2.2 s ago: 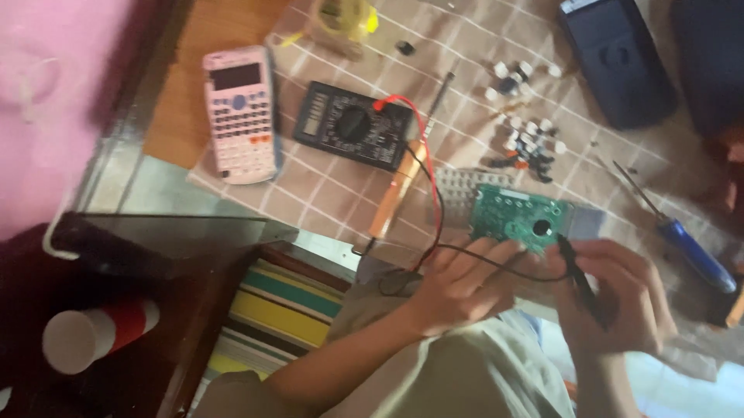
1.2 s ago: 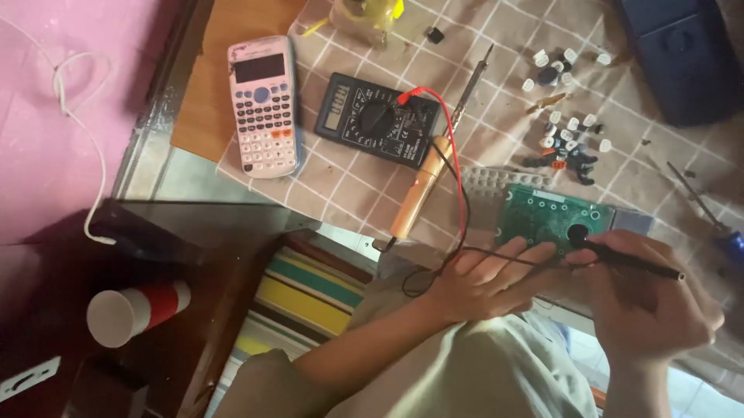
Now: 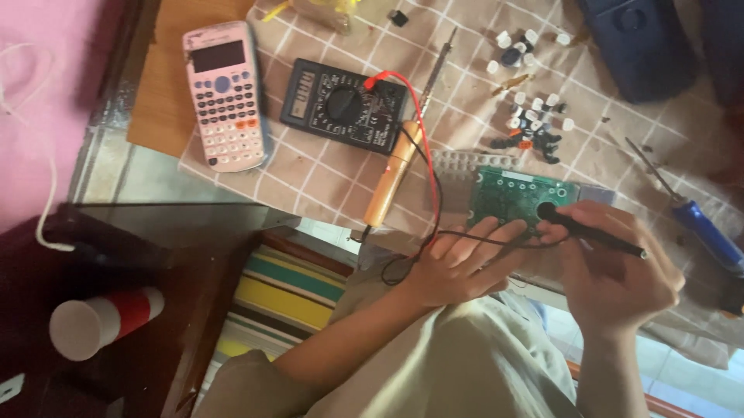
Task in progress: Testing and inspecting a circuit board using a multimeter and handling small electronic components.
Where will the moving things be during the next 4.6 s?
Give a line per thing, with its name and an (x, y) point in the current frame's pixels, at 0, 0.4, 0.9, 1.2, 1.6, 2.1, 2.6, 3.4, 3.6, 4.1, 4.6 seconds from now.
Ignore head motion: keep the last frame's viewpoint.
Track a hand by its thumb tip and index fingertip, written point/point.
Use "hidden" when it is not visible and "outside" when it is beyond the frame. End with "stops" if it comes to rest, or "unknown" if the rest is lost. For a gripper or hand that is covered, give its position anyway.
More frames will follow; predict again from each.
black test probe: (593, 233) (592, 234) (589, 246) (587, 246) (588, 248) (550, 263) (576, 259) (571, 244) (574, 249) (569, 254) (548, 249)
black multimeter with rotary dial: (343, 104) (343, 104) (343, 104) (345, 112) (349, 112) (350, 119) (335, 117) (335, 117) (335, 117) (345, 118) (348, 117)
left hand: (509, 274)/(527, 248) (512, 306)/(531, 297) (336, 108)/(330, 99) (339, 106)/(333, 104) (337, 115)/(330, 116) (338, 114)/(335, 111) (292, 72)/(322, 70) (227, 84)/(249, 71) (284, 109)/(290, 84) (337, 122)/(335, 104) (322, 126)/(331, 103)
right hand: (565, 210)/(578, 212) (559, 208)/(580, 210) (558, 211)/(578, 219) (552, 214)/(574, 219) (554, 214)/(575, 223) (530, 204)/(536, 207) (539, 234)/(568, 231) (542, 211)/(560, 224) (538, 215)/(561, 227) (538, 220)/(558, 230) (542, 219)/(545, 214)

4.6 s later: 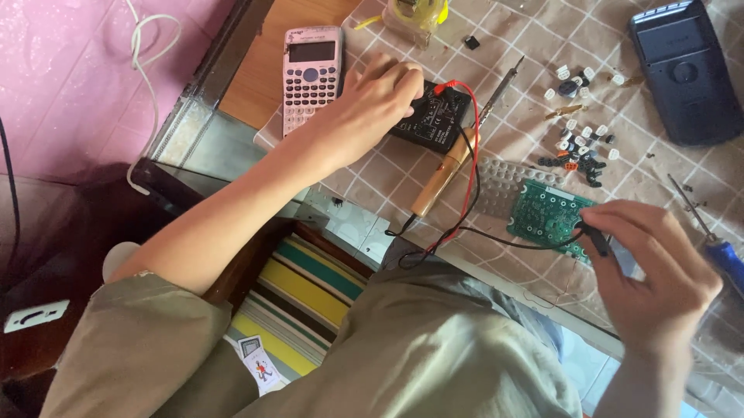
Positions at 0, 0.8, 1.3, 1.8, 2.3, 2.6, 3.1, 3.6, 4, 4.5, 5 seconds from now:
black test probe: (595, 238) (527, 218) (527, 218) (527, 218) (527, 218) (527, 218) (527, 218) (527, 218) (553, 216) (559, 225) (559, 217)
black multimeter with rotary dial: (418, 113) (404, 105) (408, 104) (404, 103) (402, 103) (402, 105) (402, 104) stops
left hand: (393, 118)/(406, 98) (443, 143)/(364, 64) (441, 141)/(328, 52) (443, 144)/(336, 52) (442, 145)/(337, 52) (440, 140)/(336, 55) (442, 141)/(352, 59) (443, 139)/(357, 59) (444, 139)/(360, 60) (435, 137)/(357, 60) (434, 135)/(376, 69)
right hand: (588, 222)/(591, 216) (497, 141)/(495, 115) (406, 103)/(423, 94) (426, 101)/(419, 105) (406, 105)/(424, 107) (404, 106)/(425, 105) (629, 193)/(583, 181) (609, 237)/(563, 228) (595, 243)/(568, 239) (582, 234)/(581, 221) (558, 238)/(542, 223)

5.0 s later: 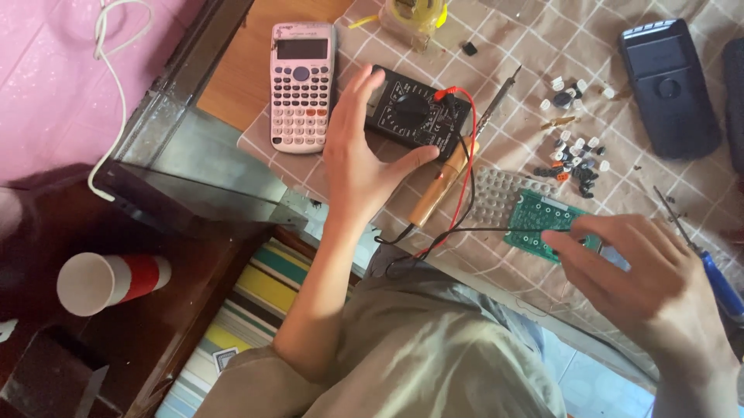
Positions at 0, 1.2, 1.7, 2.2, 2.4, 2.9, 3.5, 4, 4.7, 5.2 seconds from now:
black test probe: (572, 237) (556, 220) (556, 220) (556, 220) (556, 220) (556, 220) (556, 220) (556, 220) (554, 222) (560, 257)
left hand: (439, 147)/(380, 76) (437, 150)/(354, 67) (437, 149)/(359, 69) (433, 149)/(357, 70) (432, 150)/(357, 71) (433, 148)/(354, 65) (438, 146)/(356, 64) (411, 122)/(359, 69) (386, 108)/(365, 68) (448, 215)/(449, 211)
right hand: (563, 254)/(548, 240) (406, 102)/(433, 100) (426, 90)/(432, 98) (418, 92)/(424, 99) (413, 122)/(436, 100) (404, 114)/(433, 105) (620, 223)/(570, 227) (598, 266)/(573, 253) (589, 227)/(559, 201) (572, 242)/(562, 238)

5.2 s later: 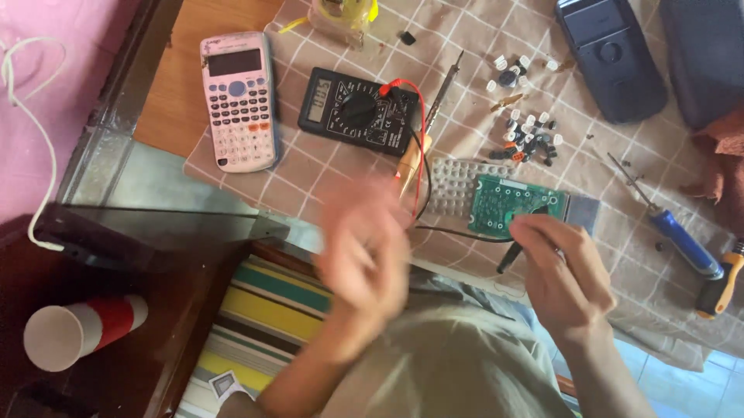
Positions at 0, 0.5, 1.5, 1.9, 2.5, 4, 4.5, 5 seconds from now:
black test probe: (520, 244) (571, 245) (557, 225) (561, 228) (562, 227) (554, 227) stops
left hand: (393, 224)/(393, 221) (490, 264)/(501, 243) (485, 262)/(507, 235) (494, 269)/(506, 236) (482, 261)/(503, 237) (492, 268)/(503, 235) (486, 261)/(504, 237) (485, 259)/(501, 237)
right hand: (529, 227)/(518, 225) (559, 240)/(558, 231) (550, 217)/(544, 216) (553, 219)/(549, 215) (556, 218)/(553, 219) (547, 220)/(545, 222) (549, 229)/(551, 229) (543, 231)/(544, 226)

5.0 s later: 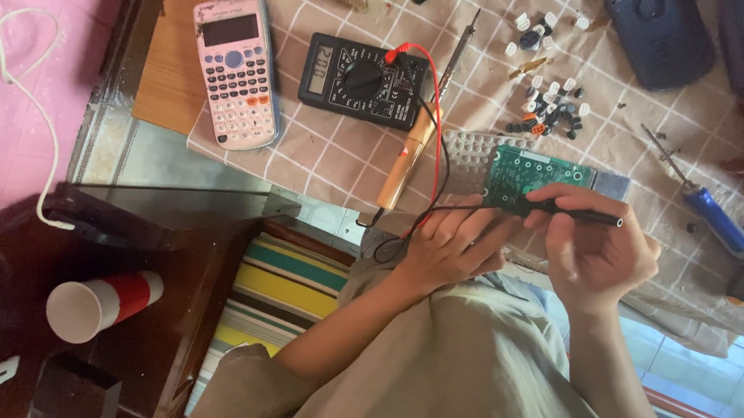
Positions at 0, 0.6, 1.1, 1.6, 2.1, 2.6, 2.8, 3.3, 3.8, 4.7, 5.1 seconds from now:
right hand: (560, 215)/(561, 209) (555, 211)/(554, 207) (563, 210)/(564, 207) (561, 208)/(560, 206) (561, 212)/(561, 207) (566, 202)/(564, 204) (567, 199)/(565, 201) (565, 200)/(564, 201) (566, 198)/(568, 197) (576, 193)/(573, 193) (572, 193)/(571, 193)

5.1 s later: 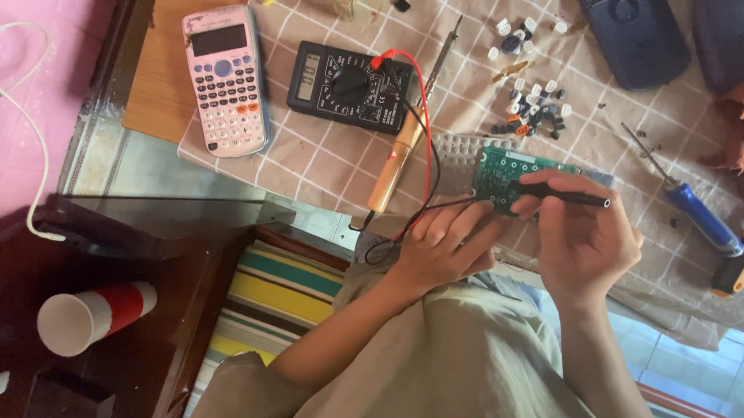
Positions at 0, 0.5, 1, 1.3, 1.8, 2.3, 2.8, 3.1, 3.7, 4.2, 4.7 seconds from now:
black test probe: (563, 195) (559, 190) (567, 192) (568, 190) (562, 190) (562, 186) (564, 186) (564, 189) (565, 190) (565, 187) (597, 176)
right hand: (555, 187)/(554, 187) (553, 186)/(551, 187) (561, 188)/(560, 186) (561, 187)/(558, 187) (555, 190)/(555, 181) (555, 185)/(554, 181) (554, 186)/(554, 184) (555, 184)/(555, 185) (559, 185)/(557, 185) (556, 186)/(556, 183) (588, 177)/(587, 172)

